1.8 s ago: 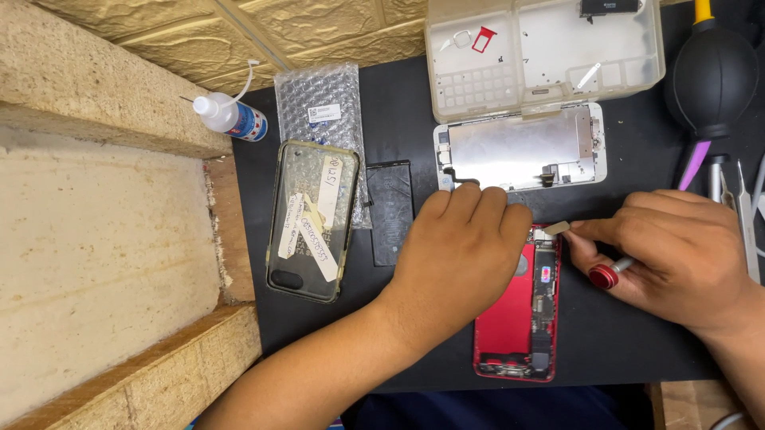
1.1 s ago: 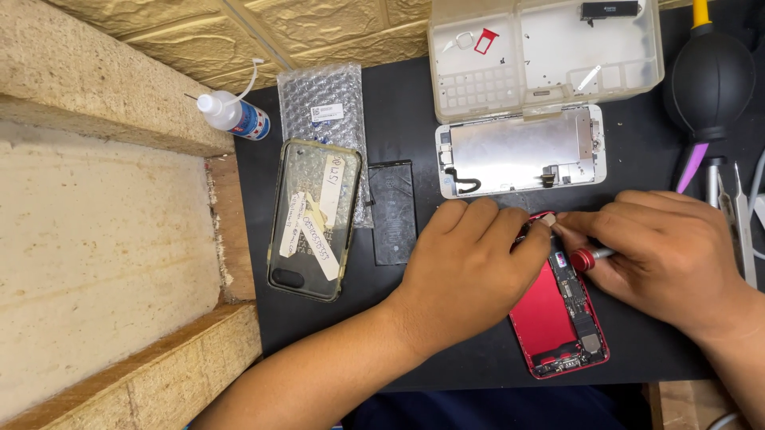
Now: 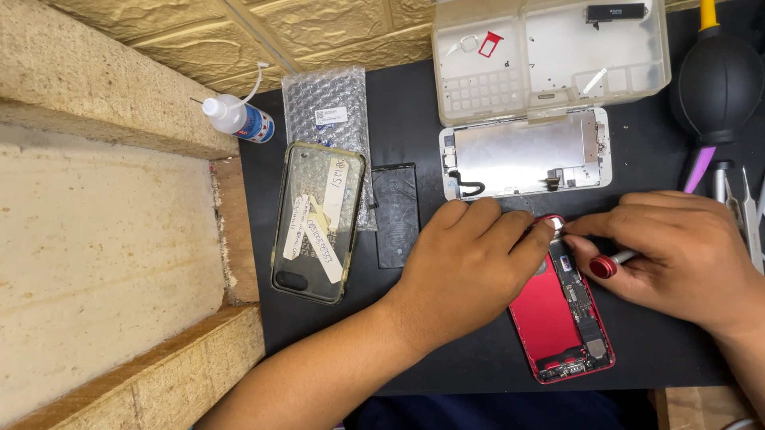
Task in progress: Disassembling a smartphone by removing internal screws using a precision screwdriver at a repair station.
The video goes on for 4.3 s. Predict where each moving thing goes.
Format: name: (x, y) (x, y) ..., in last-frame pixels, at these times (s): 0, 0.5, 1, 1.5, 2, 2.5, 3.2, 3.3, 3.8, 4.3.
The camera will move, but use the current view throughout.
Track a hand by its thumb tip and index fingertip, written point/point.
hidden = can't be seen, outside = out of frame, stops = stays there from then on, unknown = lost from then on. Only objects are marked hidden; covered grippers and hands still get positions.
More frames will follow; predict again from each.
red-capped precision screwdriver: (624, 257) (620, 256) (620, 249) (614, 246) (631, 276) (649, 270) (627, 249) (622, 248) stops
left hand: (538, 228)/(545, 223) (530, 228)/(539, 223) (536, 225)/(532, 230) (539, 235)/(537, 218) (587, 243)/(587, 234) (558, 244)/(605, 221) (515, 231)/(534, 217) (521, 231)/(527, 231) (542, 228)/(539, 230) (539, 231)/(539, 228)
right hand: (571, 238)/(570, 232) (570, 236)/(556, 219) (560, 240)/(567, 216) (566, 227)/(566, 213) (595, 259)/(581, 232) (583, 241)/(599, 247) (571, 237)/(563, 225) (564, 238)/(560, 226) (563, 234)/(572, 231) (572, 232)/(573, 235)

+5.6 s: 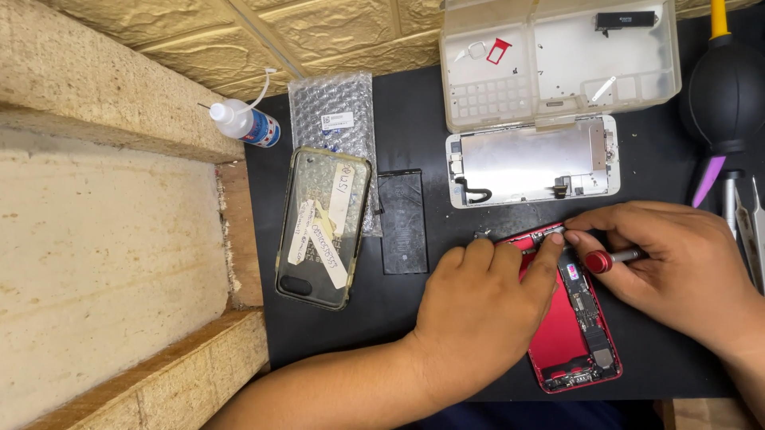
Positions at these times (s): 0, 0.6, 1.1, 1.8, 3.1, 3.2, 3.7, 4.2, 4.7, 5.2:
red-capped precision screwdriver: (625, 256) (629, 255) (699, 243) (701, 188) (654, 188) (650, 188) (648, 187) (678, 216) (657, 225) (635, 210)
left hand: (522, 283)/(555, 237) (512, 294)/(556, 239) (512, 296)/(556, 238) (527, 288)/(556, 235) (534, 293)/(555, 235) (535, 293)/(556, 235) (537, 295)/(556, 235) (528, 289)/(553, 235) (519, 293)/(553, 238) (517, 285)/(553, 235)
right hand: (574, 244)/(575, 240) (580, 239)/(578, 231) outside/(702, 222) (649, 189)/(756, 112) (620, 194)/(691, 167) (618, 198)/(689, 165) (617, 194)/(686, 155) (652, 214)/(640, 211) (624, 230)/(612, 212) (607, 216)/(595, 205)

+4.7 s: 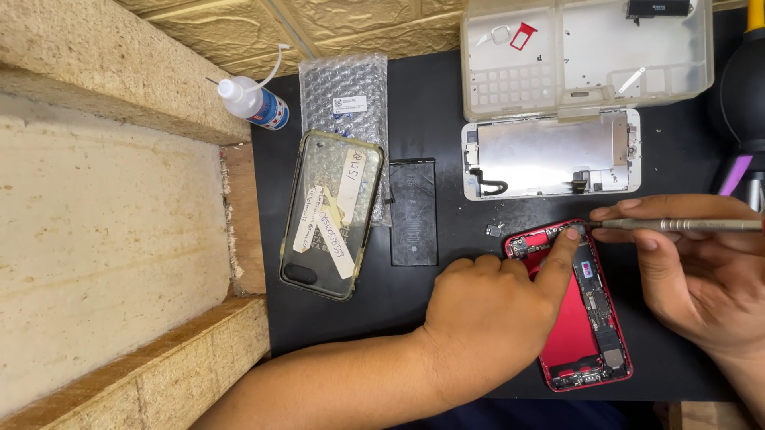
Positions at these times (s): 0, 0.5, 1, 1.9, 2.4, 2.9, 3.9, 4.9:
red-capped precision screwdriver: (681, 225) (658, 208) (651, 202) (637, 232) (561, 234) (522, 240) (671, 191) (679, 180)
left hand: (530, 290)/(569, 234) (530, 282)/(571, 231) (541, 284)/(573, 229) (516, 295)/(568, 235) (520, 303)/(562, 240) (518, 300)/(537, 274) (515, 300)/(572, 235) (538, 302)/(572, 231)
right hand: (646, 229)/(633, 210) (629, 214)/(615, 202) (620, 209)/(606, 202) (639, 248)/(687, 243) (594, 253)/(587, 254) (554, 268)/(542, 256) (691, 192)/(732, 134) (703, 167)/(669, 169)

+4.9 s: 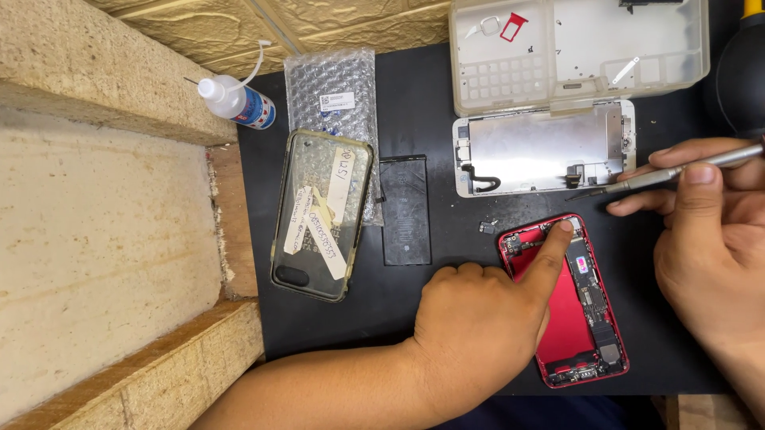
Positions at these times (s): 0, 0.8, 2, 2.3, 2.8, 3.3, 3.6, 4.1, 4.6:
red-capped precision screwdriver: (675, 172) (666, 171) (670, 174) (671, 174) (663, 174) (664, 174) (664, 172) (671, 178) (667, 239)
left hand: (534, 299)/(567, 226) (538, 299)/(564, 224) (541, 301)/(566, 225) (543, 301)/(565, 226) (543, 302)/(564, 226) (543, 302)/(565, 226) (543, 301)/(565, 226) (519, 295)/(565, 226) (525, 286)/(569, 225)
right hand: (700, 158)/(665, 161) (690, 148)/(744, 97) (693, 155)/(739, 104) (697, 152)/(745, 102) (687, 149)/(730, 104) (688, 145)/(731, 102) (692, 146)/(739, 98) (700, 154)/(678, 171) (687, 241)/(672, 237)

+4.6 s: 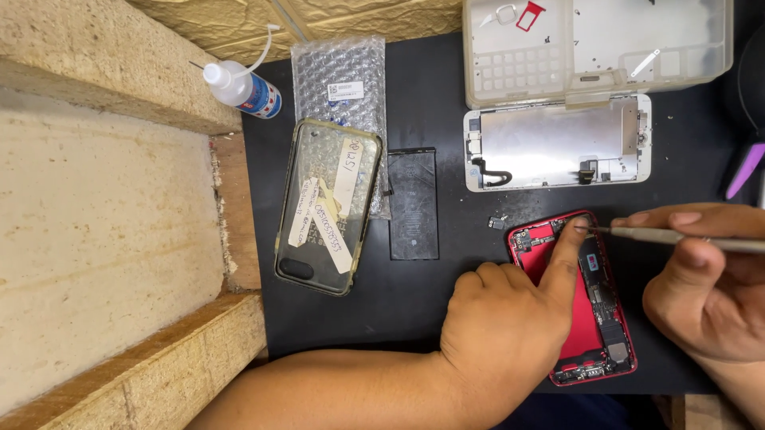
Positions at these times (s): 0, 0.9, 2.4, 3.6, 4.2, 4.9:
red-capped precision screwdriver: (681, 238) (663, 236) (651, 237) (708, 222) (676, 197) (688, 165)
left hand: (532, 284)/(579, 222) (533, 284)/(577, 221) (530, 282)/(572, 225) (531, 284)/(578, 221) (518, 274)/(529, 272) (507, 267)/(520, 266)
right hand: (702, 240)/(685, 235) (657, 242)/(749, 227) (628, 245)/(686, 231) (704, 220)/(684, 213) (649, 202)/(731, 177) (681, 167)/(742, 112)

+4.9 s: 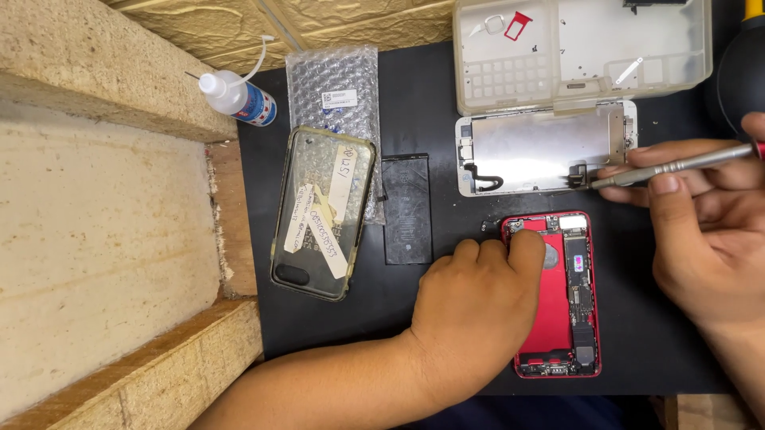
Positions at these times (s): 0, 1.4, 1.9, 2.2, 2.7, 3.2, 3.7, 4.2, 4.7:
red-capped precision screwdriver: (672, 167) (636, 174) (640, 177) (629, 183) (600, 193) (604, 193) (633, 185) (633, 193) (678, 185)
left hand: (500, 269)/(512, 268) (513, 265)/(533, 200) (506, 261)/(517, 202) (508, 261)/(517, 214) (473, 248)/(485, 252) (467, 245)/(482, 247) (489, 218)/(487, 236) (519, 229)/(511, 208) (519, 227)/(505, 245)
right hand: (665, 169)/(720, 116) (631, 183)/(691, 149) (640, 183)/(704, 162) (622, 195)/(685, 182) (601, 207)/(652, 199) (612, 206)/(664, 194) (638, 192)/(690, 161) (645, 199)/(692, 171) (676, 193)/outside

